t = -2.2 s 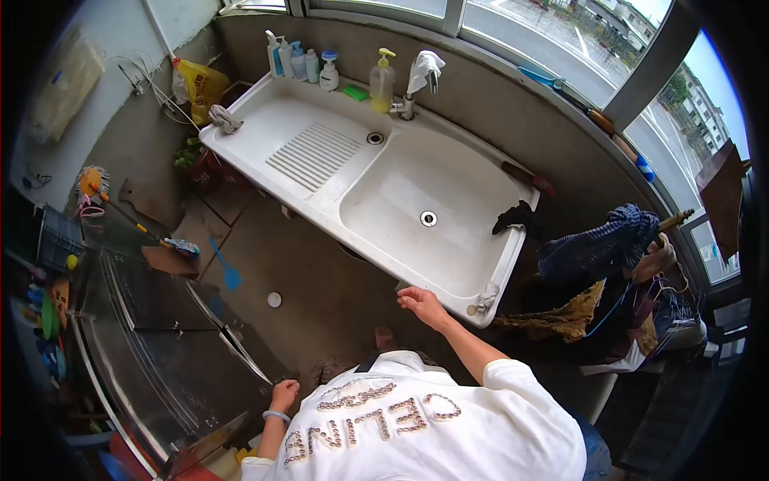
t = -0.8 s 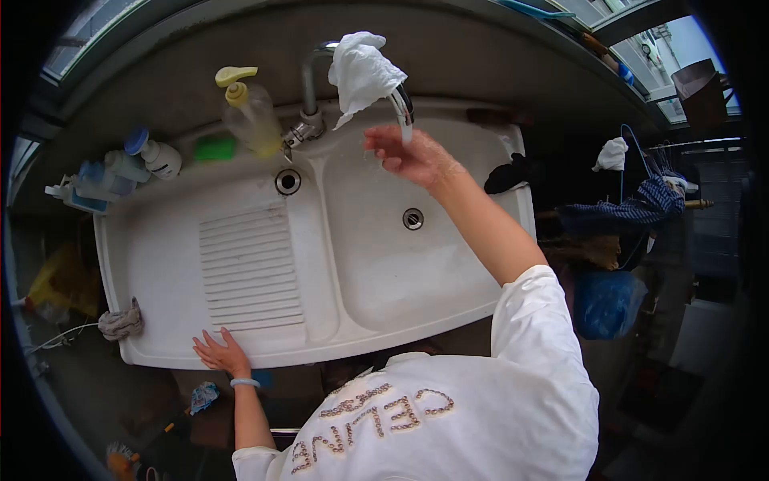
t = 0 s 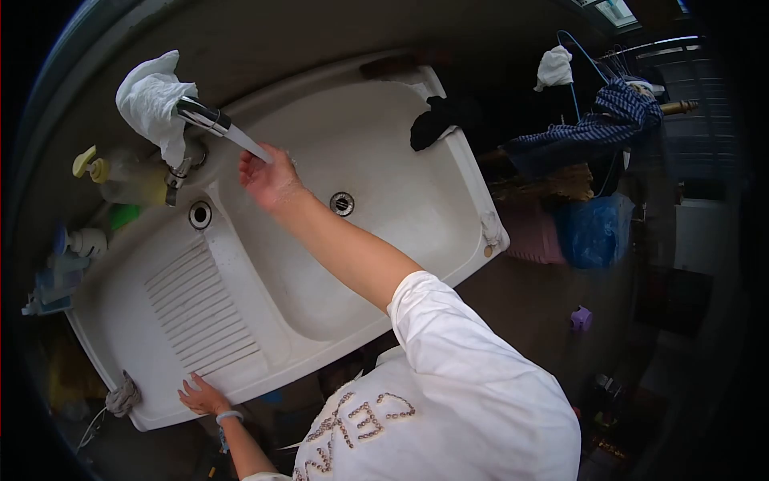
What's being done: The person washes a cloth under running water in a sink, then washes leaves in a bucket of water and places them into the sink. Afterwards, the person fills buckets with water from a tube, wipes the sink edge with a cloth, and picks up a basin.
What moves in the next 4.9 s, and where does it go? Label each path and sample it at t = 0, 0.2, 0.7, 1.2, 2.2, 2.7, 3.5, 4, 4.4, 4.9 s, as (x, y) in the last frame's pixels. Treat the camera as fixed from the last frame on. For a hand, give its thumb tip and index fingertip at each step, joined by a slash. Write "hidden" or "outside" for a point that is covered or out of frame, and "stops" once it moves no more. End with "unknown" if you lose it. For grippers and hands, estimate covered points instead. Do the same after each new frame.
black cloth: (437, 121) (437, 121) (430, 126) (388, 150) (264, 175) (404, 164) (350, 303) (342, 260) (413, 177) (295, 257)
right hand: (257, 143)/(250, 148) (273, 139)/(267, 142) (436, 122)/(436, 105) (383, 165)/(400, 154) (273, 198)/(267, 179) (411, 179)/(414, 170) (361, 298)/(362, 298) (360, 268)/(347, 262) (406, 189)/(413, 174) (315, 257)/(304, 257)

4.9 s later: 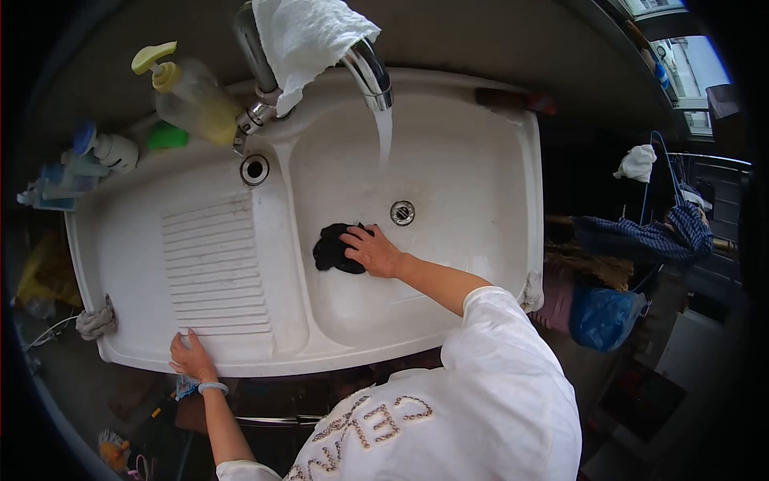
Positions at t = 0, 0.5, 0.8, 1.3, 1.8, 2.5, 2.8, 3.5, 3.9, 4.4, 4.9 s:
black cloth: (338, 248) (375, 176) (423, 239) (353, 187) (344, 162) (405, 198) (387, 213) (424, 280) (407, 260) (438, 273) (439, 314)
left hand: (190, 332)/(178, 334) (191, 333)/(179, 335) (190, 333)/(178, 335) (190, 334)/(178, 336) (217, 282)/(194, 267) (335, 176)/(308, 158) (355, 186)/(393, 182) (469, 280)/(467, 248) (409, 230)/(404, 222) (429, 243)/(469, 227) (484, 309)/(485, 289)
right hand: (364, 258)/(353, 254) (398, 201)/(390, 188) (422, 267)/(421, 252) (341, 180)/(351, 173) (347, 167)/(344, 154) (421, 201)/(430, 162) (436, 231)/(424, 205) (417, 307)/(407, 280) (409, 318)/(432, 263) (480, 298)/(471, 289) (450, 353)/(445, 332)

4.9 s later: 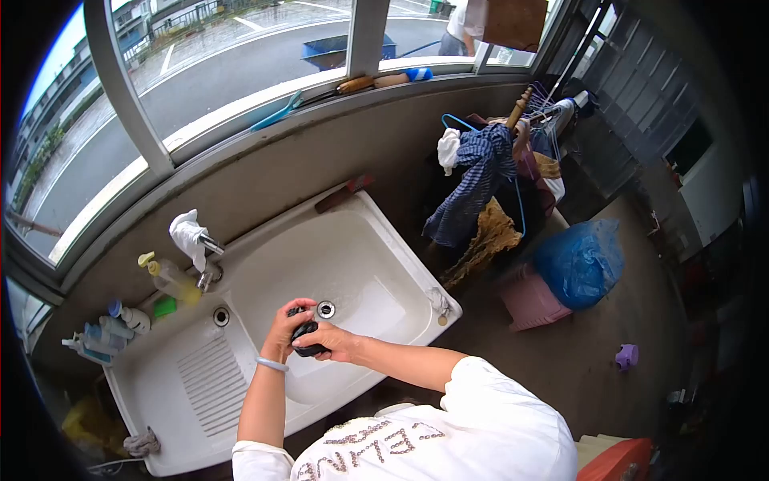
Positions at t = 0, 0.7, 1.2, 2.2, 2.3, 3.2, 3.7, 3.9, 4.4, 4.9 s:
black cloth: (306, 334) (318, 338) (334, 329) (359, 204) stops
left hand: (312, 314)/(313, 305) (306, 312)/(310, 308) (292, 354)/(288, 350) (257, 433)/(226, 439) stops
right hand: (299, 343)/(299, 336) (307, 351)/(317, 335) (340, 336)/(335, 323) (356, 238)/(347, 224) (355, 273)/(347, 259) (316, 322)/(312, 308) (223, 318)/(210, 303) (238, 275)/(239, 266) (231, 291)/(230, 284) (241, 289)/(242, 283)

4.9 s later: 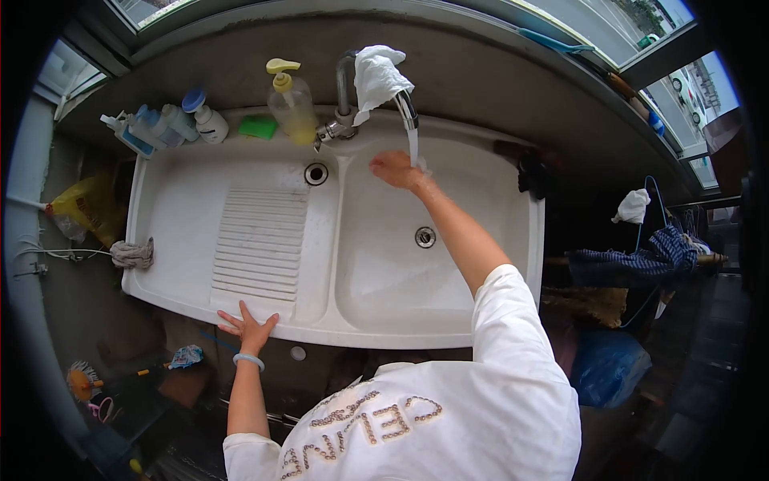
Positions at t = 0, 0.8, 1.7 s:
right hand: (374, 170)/(376, 163) (327, 156)/(328, 160) (461, 319)/(466, 319)

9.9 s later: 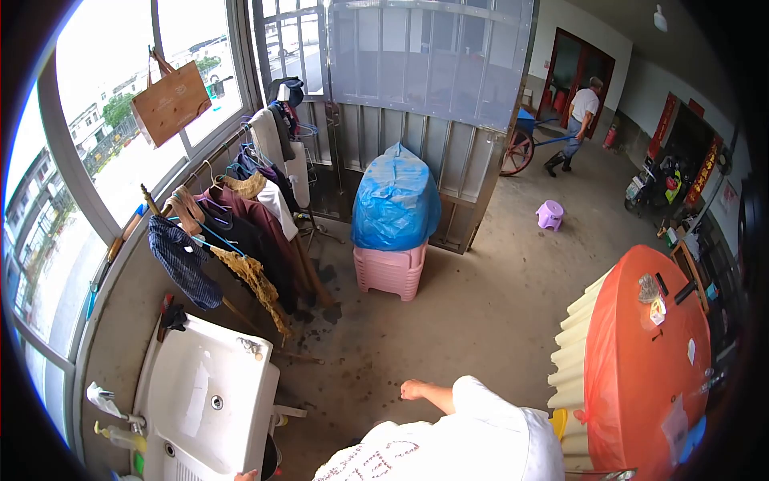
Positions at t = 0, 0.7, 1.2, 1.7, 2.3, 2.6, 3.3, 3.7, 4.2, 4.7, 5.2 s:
left hand: (254, 469)/(256, 470) outside outside outside/(240, 479) outside outside outside outside outside outside unknown
right hand: (402, 398)/(403, 395) (382, 421)/(384, 417) (368, 432)/(369, 427) (370, 420)/(371, 416) (363, 433)/(364, 427) (324, 433)/(322, 427) (222, 472)/(216, 475) outside outside unknown

